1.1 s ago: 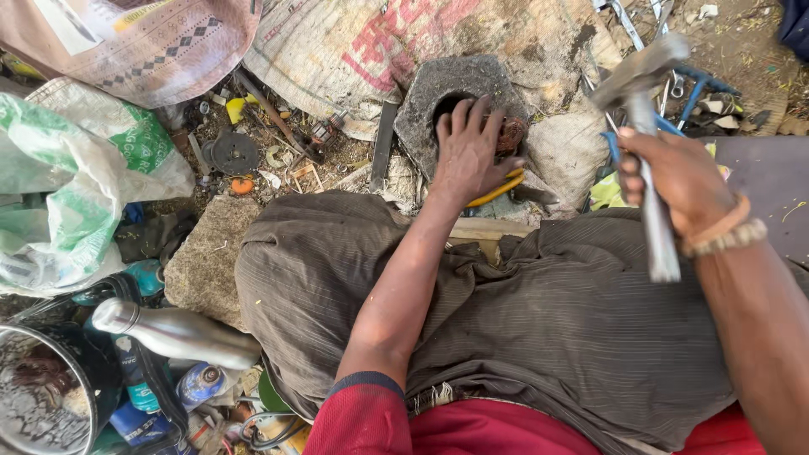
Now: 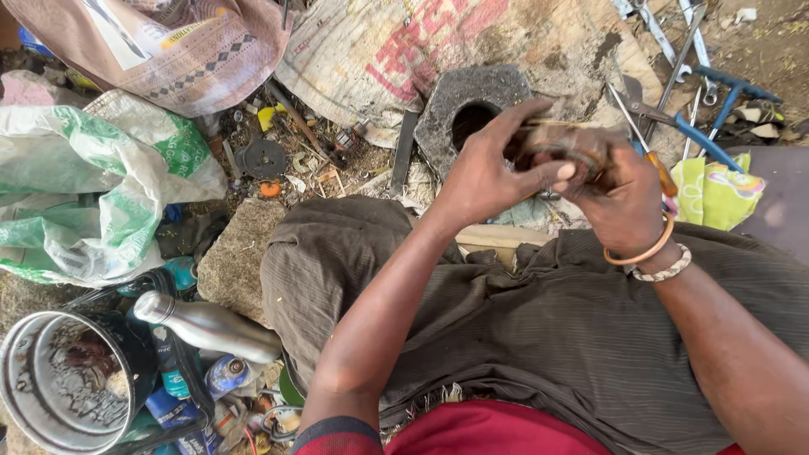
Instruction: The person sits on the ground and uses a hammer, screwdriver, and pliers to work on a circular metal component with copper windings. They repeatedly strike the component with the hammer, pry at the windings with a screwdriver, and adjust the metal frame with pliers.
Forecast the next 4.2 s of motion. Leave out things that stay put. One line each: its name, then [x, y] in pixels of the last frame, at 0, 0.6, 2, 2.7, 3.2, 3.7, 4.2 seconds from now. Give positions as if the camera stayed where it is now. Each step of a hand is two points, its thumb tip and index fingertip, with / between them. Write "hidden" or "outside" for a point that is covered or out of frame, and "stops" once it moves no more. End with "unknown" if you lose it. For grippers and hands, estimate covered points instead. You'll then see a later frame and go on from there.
round metal stator with copper windings: [562, 154] [548, 160] [461, 137] [429, 92] [429, 106] [450, 109] [423, 104]
long screwdriver with orange handle: [641, 142] [641, 142] [645, 106] [583, 92] [556, 122] [562, 126] [563, 127]
left hand: [567, 178]/[543, 105] [532, 166]/[529, 111] [427, 107]/[458, 99] [369, 75]/[420, 46] [385, 80]/[438, 59] [417, 80]/[462, 71] [381, 84]/[416, 67]
right hand: [556, 184]/[572, 138] [552, 191]/[557, 143] [647, 124]/[658, 123] [607, 131]/[613, 103] [590, 150]/[590, 121] [608, 163]/[587, 133] [601, 159]/[597, 133]

